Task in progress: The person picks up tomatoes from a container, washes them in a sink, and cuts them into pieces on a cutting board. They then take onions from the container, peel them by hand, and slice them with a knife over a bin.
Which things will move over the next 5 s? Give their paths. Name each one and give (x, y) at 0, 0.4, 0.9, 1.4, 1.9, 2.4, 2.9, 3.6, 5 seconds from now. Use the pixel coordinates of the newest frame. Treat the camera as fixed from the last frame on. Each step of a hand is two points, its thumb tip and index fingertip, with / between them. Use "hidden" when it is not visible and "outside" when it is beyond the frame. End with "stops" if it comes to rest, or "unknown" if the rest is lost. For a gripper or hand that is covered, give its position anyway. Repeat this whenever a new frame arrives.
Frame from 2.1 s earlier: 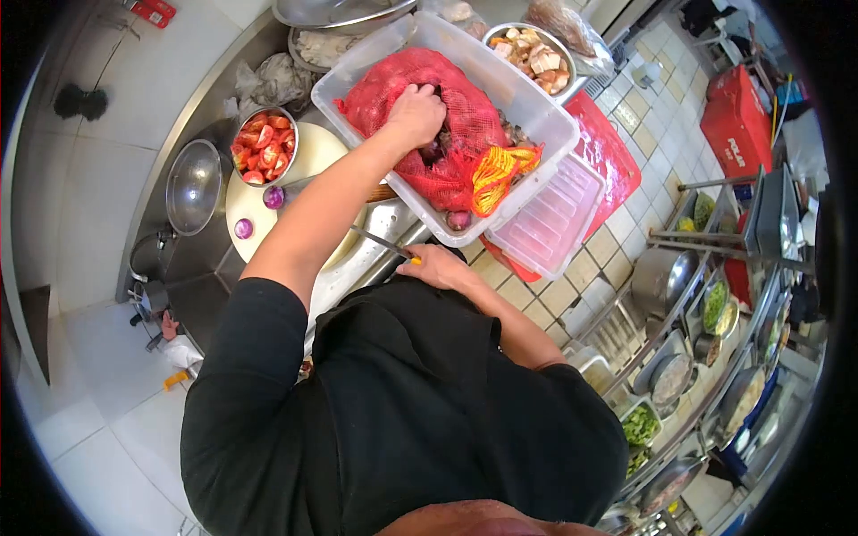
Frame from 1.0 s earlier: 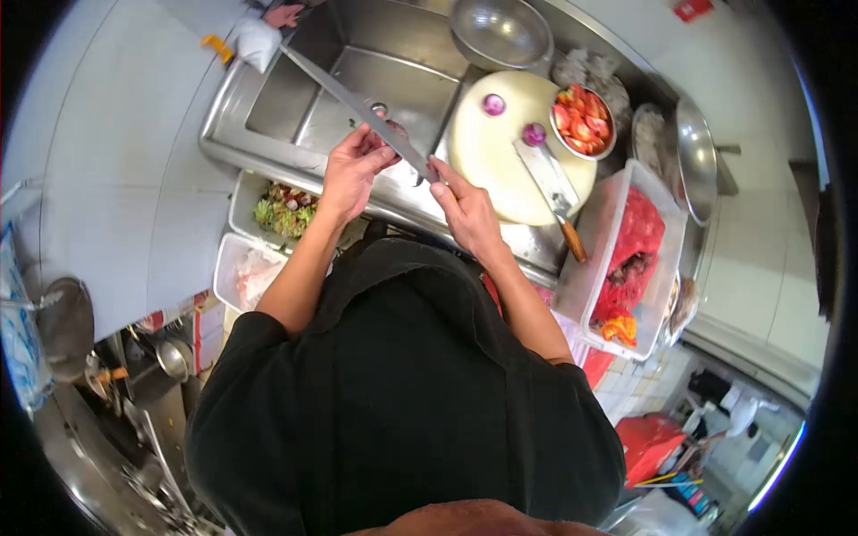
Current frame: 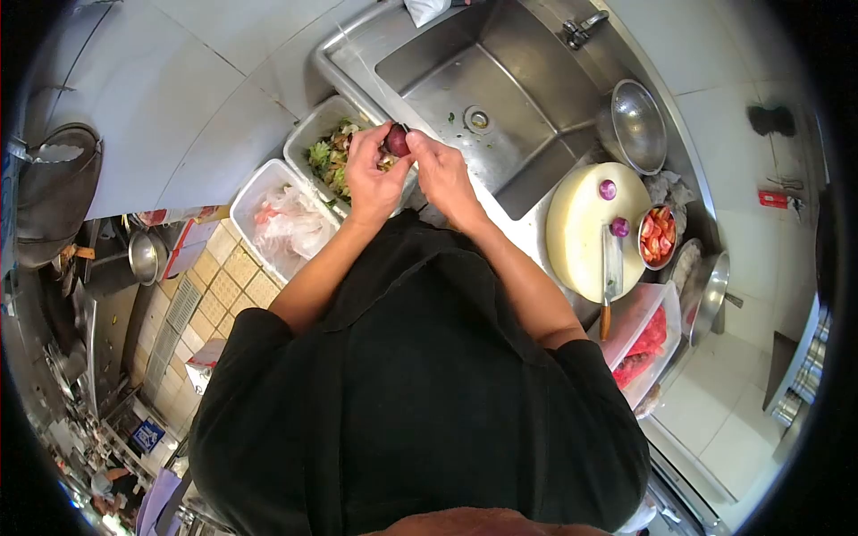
long knife with yellow handle: (391, 121) (387, 96) (370, 97) (297, 147) (318, 136) (323, 122) (269, 160) (281, 123) (291, 134)
small red onion: (397, 139) (364, 140) (317, 156) (295, 151) (336, 162) (299, 170) (312, 165) (318, 159) (313, 169)
left hand: (410, 152)/(391, 123) (356, 148)/(364, 122) (302, 162)/(313, 136) (295, 152)/(294, 136) (342, 169)/(335, 146) (280, 178)/(305, 150) (298, 175)/(313, 162) (331, 159)/(315, 149) (321, 178)/(307, 152)
right hand: (410, 136)/(406, 145) (415, 114)/(413, 167) (395, 109)/(395, 152) (346, 172)/(352, 155) (338, 148)/(357, 167) (342, 135)/(345, 160) (323, 179)/(325, 156) (333, 155)/(329, 152) (333, 155)/(338, 166)

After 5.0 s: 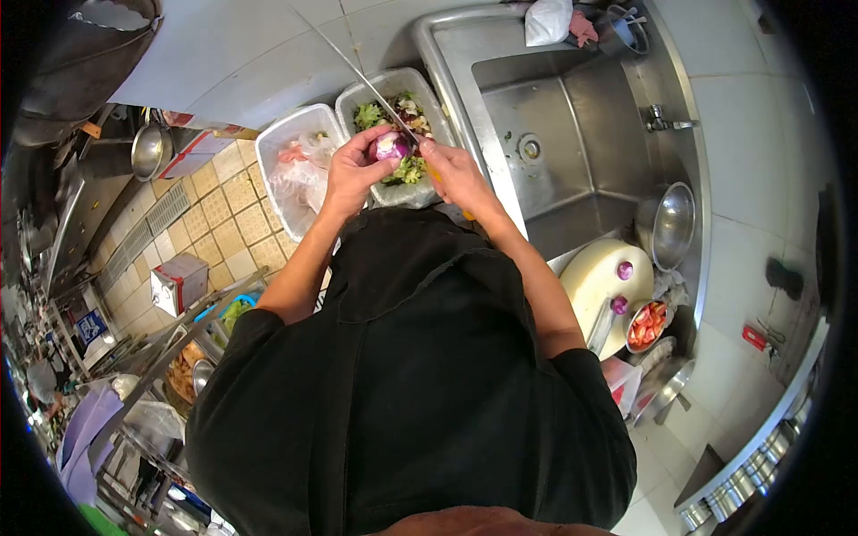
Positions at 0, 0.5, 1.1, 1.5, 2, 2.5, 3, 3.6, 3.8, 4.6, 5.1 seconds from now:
long knife with yellow handle: (382, 102) (401, 89) (383, 101) (379, 97) (353, 131) (361, 114) (385, 106) (404, 96) (388, 108) (372, 97) (423, 118)
small red onion: (389, 147) (378, 156) (376, 146) (375, 164) (380, 133) (375, 147) (372, 146) (388, 149) (380, 135) (383, 141) (348, 150)
left hand: (395, 162)/(388, 127) (363, 166)/(383, 134) (386, 155)/(379, 125) (364, 170)/(382, 136) (385, 147)/(383, 116) (384, 155)/(381, 128) (375, 156)/(372, 128) (385, 158)/(381, 129) (377, 146)/(376, 122) (378, 148)/(383, 119) (349, 151)/(350, 135)
right hand: (420, 146)/(413, 155) (426, 130)/(417, 151) (416, 143)/(406, 165) (411, 131)/(403, 150) (394, 158)/(405, 130) (405, 152)/(399, 140) (412, 140)/(411, 132) (426, 141)/(413, 143) (418, 144)/(411, 135) (412, 148)/(401, 152) (426, 157)/(433, 146)

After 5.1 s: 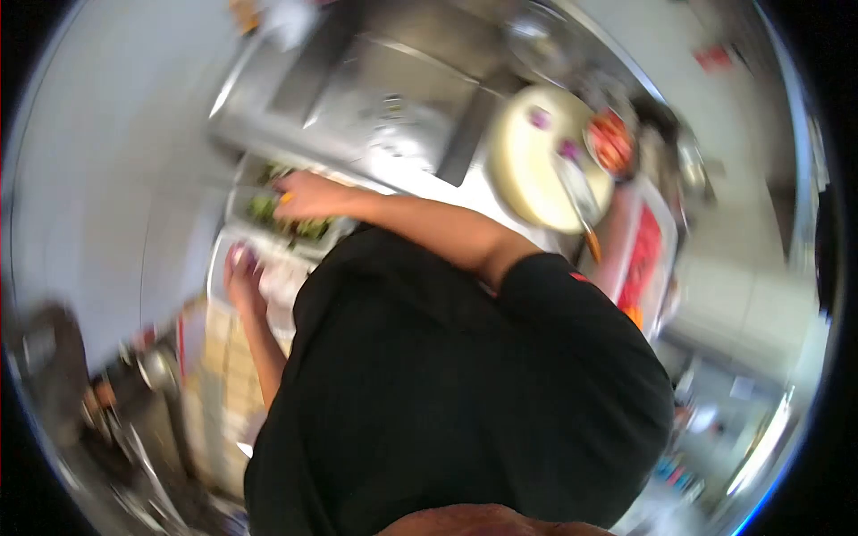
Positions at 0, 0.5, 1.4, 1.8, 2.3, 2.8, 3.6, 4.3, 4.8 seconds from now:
long knife with yellow handle: (255, 190) (539, 173) (572, 236) (571, 235) (571, 233) (568, 236) (569, 252) (562, 251) (559, 213)
small red onion: (241, 256) (481, 123) hidden hidden (556, 131) stops
red mesh onion bag: (641, 261) (641, 261) (661, 292) (651, 287) (657, 290) (652, 285) (658, 285) (659, 284) (617, 262)
left hand: (245, 254)/(239, 242) (488, 124)/(482, 106) (640, 263)/(638, 261) (623, 244)/(631, 246) (631, 251)/(633, 244) (622, 252)/(625, 245) (626, 288)/(632, 274) (618, 285)/(627, 274) (603, 209)/(605, 186)
right hand: (280, 213)/(284, 197) (523, 218)/(516, 214) (561, 286)/(556, 279) (559, 284)/(555, 276) (559, 280)/(554, 277) (557, 278)/(551, 275) (562, 279)/(554, 274) (557, 279)/(550, 269) (546, 253)/(550, 236)

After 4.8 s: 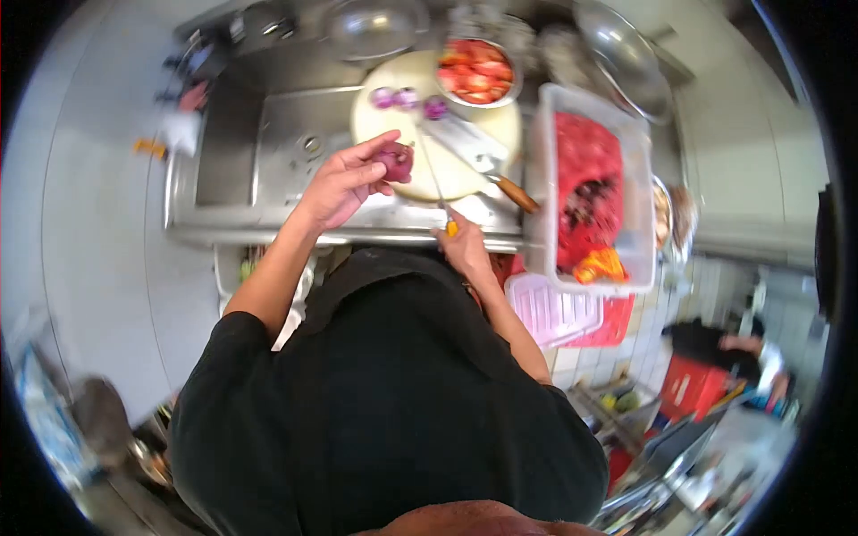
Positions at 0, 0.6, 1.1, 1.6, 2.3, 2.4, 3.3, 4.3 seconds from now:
long knife with yellow handle: (434, 181) (201, 298) (209, 292) (192, 308) (170, 280) (172, 278) (172, 320) (175, 324)
small red onion: (394, 162) (217, 275) (206, 321) (202, 305) (197, 293) (201, 292) (192, 301) (196, 299)
left hand: (382, 165)/(399, 134) (224, 280)/(218, 269) (207, 319)/(201, 312) (205, 301)/(199, 296) (195, 296)/(191, 286) (198, 295)/(194, 286) (190, 307)/(191, 296) (200, 302)/(190, 295)
right hand: (433, 231)/(442, 209) (229, 289)/(231, 259) (220, 288)/(232, 276) (212, 296)/(218, 277) (178, 273)/(209, 286) (180, 270)/(208, 283) (187, 307)/(189, 293) (191, 304)/(190, 289)

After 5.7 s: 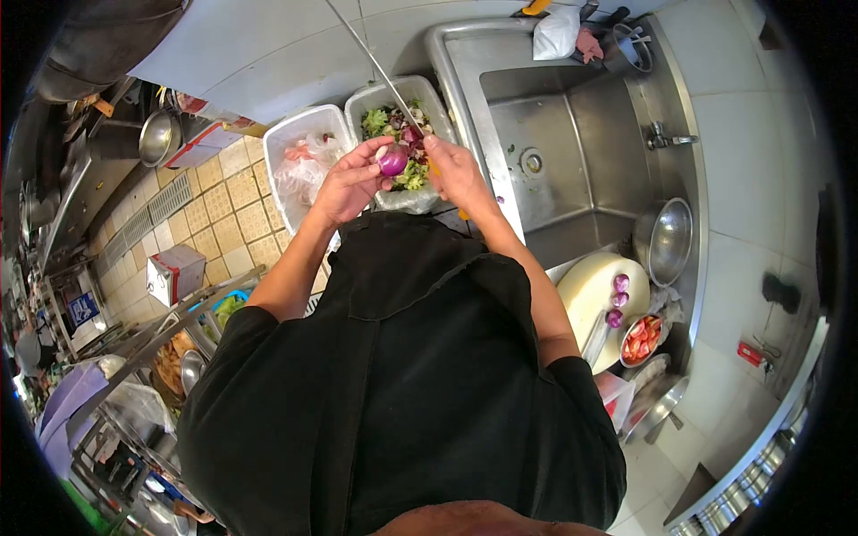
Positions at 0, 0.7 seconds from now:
long knife with yellow handle: (398, 98) (387, 116)
left hand: (378, 161)/(391, 138) (398, 158)/(392, 126)
right hand: (425, 140)/(417, 145) (415, 146)/(412, 128)

